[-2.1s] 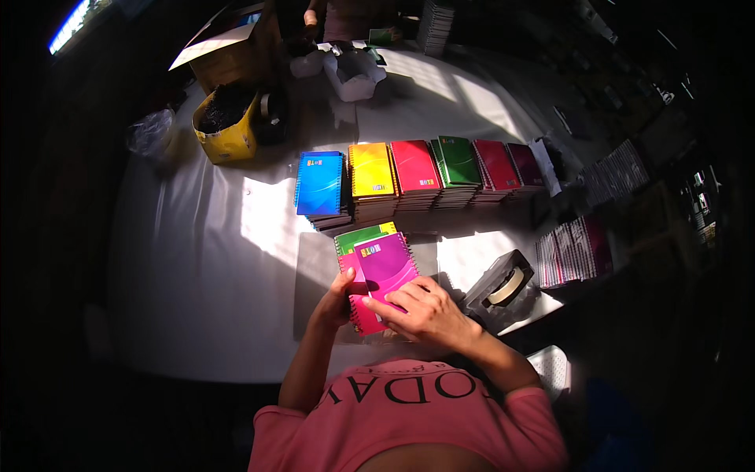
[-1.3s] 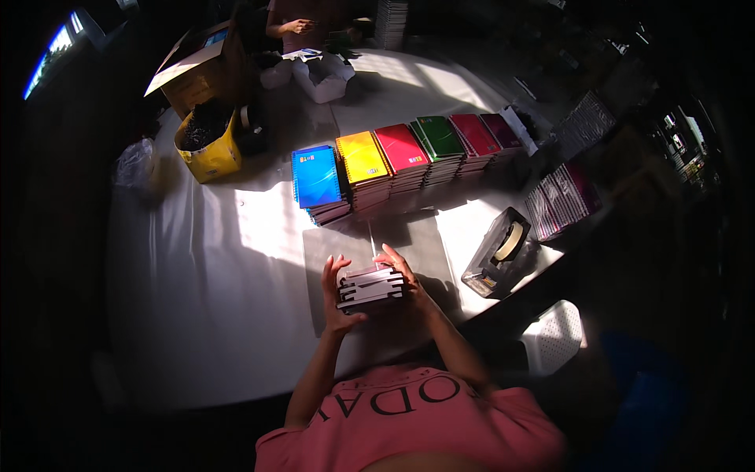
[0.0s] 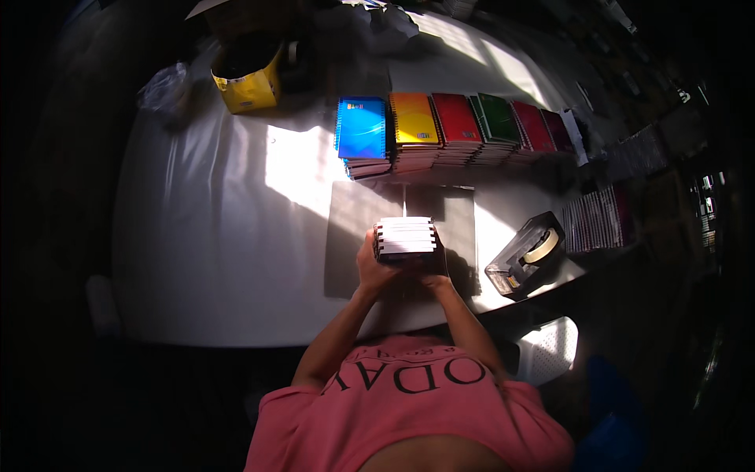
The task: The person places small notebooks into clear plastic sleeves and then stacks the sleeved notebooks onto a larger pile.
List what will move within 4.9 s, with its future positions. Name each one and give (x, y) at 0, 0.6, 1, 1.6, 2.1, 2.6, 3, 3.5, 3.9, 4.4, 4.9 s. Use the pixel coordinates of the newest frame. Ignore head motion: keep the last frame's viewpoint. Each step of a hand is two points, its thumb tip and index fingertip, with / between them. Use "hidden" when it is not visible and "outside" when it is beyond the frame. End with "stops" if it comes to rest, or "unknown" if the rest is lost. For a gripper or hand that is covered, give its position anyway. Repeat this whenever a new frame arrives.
clear plastic sleeve: (401, 230) (401, 230) (415, 249) (398, 250) (390, 230) (397, 229) (428, 236) (422, 233) (408, 237) (402, 236) (393, 227)
left hand: (417, 266)/(387, 230) (371, 253)/(347, 233) (365, 249)/(358, 231) (357, 260)/(352, 216) (397, 269)/(393, 205) (391, 260)/(392, 205) (382, 257)/(396, 230) (384, 258)/(399, 229) (386, 259)/(401, 229) (389, 256)/(410, 224) (390, 252)/(415, 229)
right hand: (404, 257)/(417, 226) (404, 239)/(406, 240) (400, 239)/(404, 240) (400, 235)/(402, 232) (396, 239)/(427, 222) (395, 235)/(434, 211) (429, 275)/(459, 258) (463, 254)/(474, 248) (472, 256)/(475, 252) (445, 255)/(456, 234) (416, 249)/(430, 235)

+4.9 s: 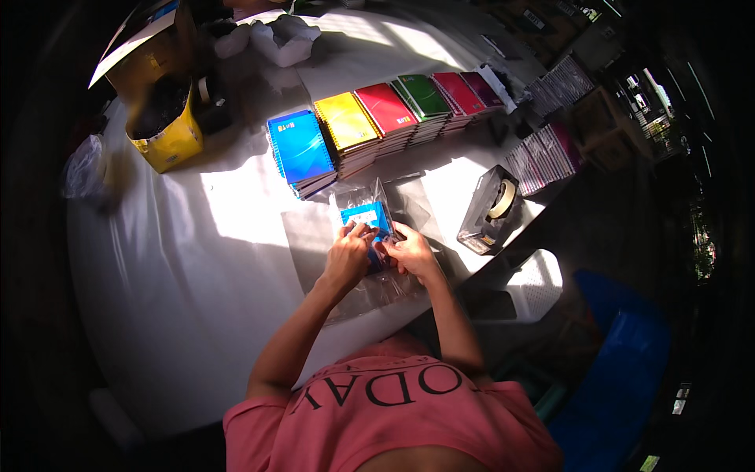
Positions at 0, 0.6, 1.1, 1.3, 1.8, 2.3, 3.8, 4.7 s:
bundle of small spiral notebooks: (369, 234) (367, 238) (369, 236) (368, 239) (370, 239) (367, 238) (372, 237) (359, 255)
clear plastic sleeve: (376, 238) (376, 247) (374, 242) (372, 245) (371, 243) (368, 245) (372, 244) (359, 260)
left hand: (363, 257)/(379, 227) (364, 260)/(383, 219) (367, 267)/(381, 238) (369, 267)/(380, 238) (380, 273)/(368, 220) (371, 247)/(357, 221) (365, 256)/(363, 220) (370, 294)/(326, 259)
right hand: (386, 244)/(392, 225) (400, 224)/(395, 224) (453, 221)/(453, 198) (399, 235)/(370, 220) (382, 245)/(378, 238) (375, 247)/(342, 211) (391, 244)/(391, 207) (367, 279)/(385, 231)

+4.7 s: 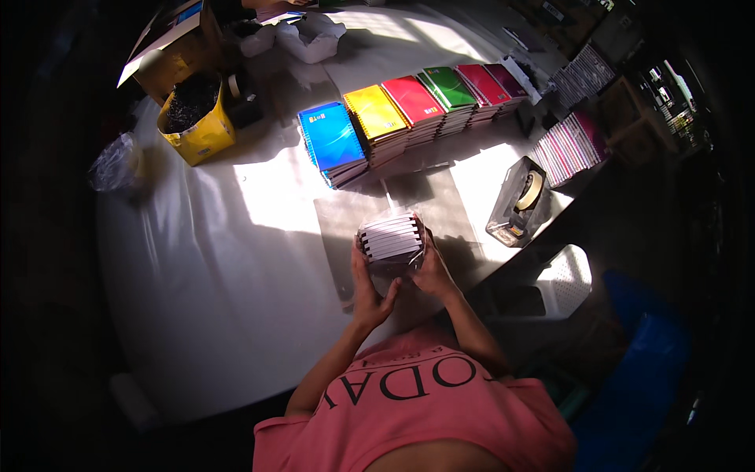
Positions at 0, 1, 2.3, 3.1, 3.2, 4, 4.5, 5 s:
left hand: (400, 280)/(358, 244) (358, 285)/(391, 248) (359, 277)/(397, 242) (362, 279)/(405, 240) (362, 278)/(406, 242) (388, 268)/(408, 250) (398, 240)/(384, 233) (389, 230)/(385, 225)
right hand: (398, 266)/(417, 219) (412, 267)/(413, 232) (529, 217)/(534, 215) (516, 248)/(518, 249) (520, 250)/(521, 250) (431, 258)/(410, 216) (404, 235)/(410, 198) (395, 224)/(395, 217)

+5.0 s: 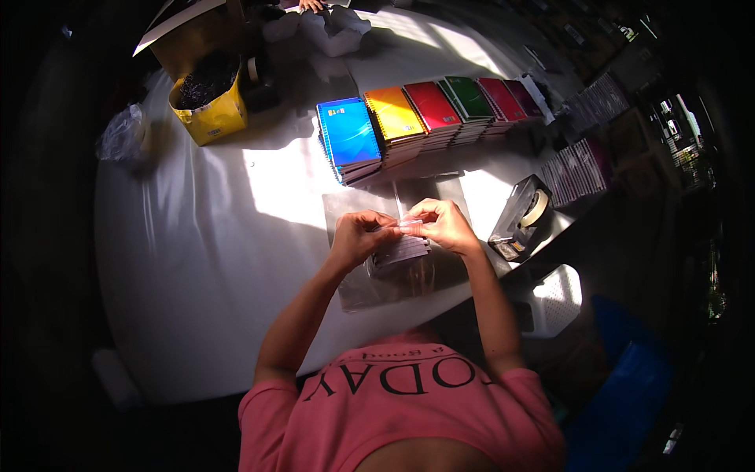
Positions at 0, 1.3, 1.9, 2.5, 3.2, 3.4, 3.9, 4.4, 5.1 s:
clear plastic sleeve: (399, 242) (402, 244) (401, 245) (406, 247) (406, 252) (394, 260) stops
left hand: (396, 232)/(393, 227) (395, 264)/(405, 248) (396, 263)/(406, 238) (396, 278)/(411, 244) (380, 288)/(367, 236) (383, 291)/(367, 232) (377, 292)/(351, 264) (371, 291)/(366, 258) (369, 285)/(401, 257)
right hand: (403, 227)/(404, 219) (531, 226)/(520, 228) (502, 249)/(499, 250) (411, 259)/(405, 280) (416, 262)/(416, 236) (405, 259)/(418, 216) (440, 275)/(454, 235) (411, 291)/(401, 264) (426, 257)/(417, 239)

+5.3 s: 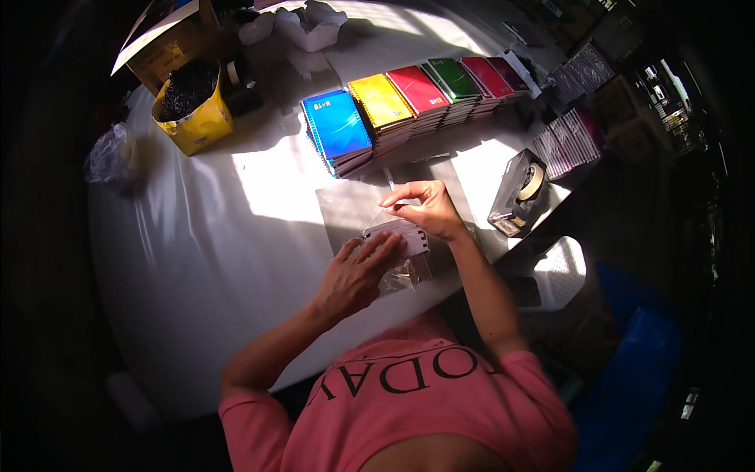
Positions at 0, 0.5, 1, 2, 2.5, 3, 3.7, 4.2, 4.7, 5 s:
left hand: (372, 278)/(403, 244) (361, 284)/(412, 251) (361, 285)/(413, 253) (365, 289)/(415, 253) (397, 276)/(411, 250) (407, 233)/(396, 221) (388, 234)/(389, 221) (389, 260)/(397, 230) (382, 261)/(400, 246) (383, 263)/(398, 248)
right hand: (395, 210)/(389, 196) (525, 209)/(520, 215) (522, 228)/(525, 227) (416, 238)/(404, 168) (419, 261)/(406, 241) (403, 263)/(415, 206) (400, 236)/(397, 221) (416, 247)/(407, 241) (524, 202)/(515, 210) (531, 218)/(524, 218)

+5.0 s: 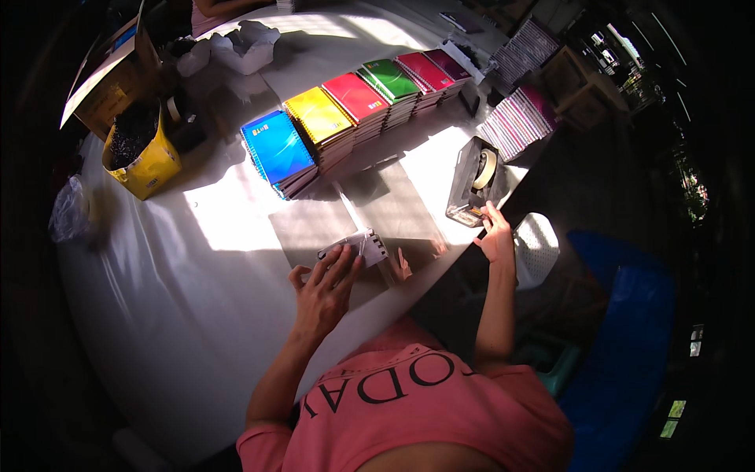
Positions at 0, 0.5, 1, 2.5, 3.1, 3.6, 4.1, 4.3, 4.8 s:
bundle of small spiral notebooks: (356, 254) (355, 254) (359, 255) (552, 124) (538, 96) (545, 91) (549, 111) stops
clear plastic sleeve: (356, 254) (355, 254) (359, 255) (552, 124) (538, 96) (545, 91) (549, 111) stops
right hand: (491, 206)/(483, 207) (453, 232)/(452, 231) (362, 268)/(360, 289) (564, 126)/(565, 112) (551, 99)/(547, 90) (540, 86)/(544, 67) (500, 108)/(505, 77) (427, 148)/(421, 112) (290, 178)/(276, 153)

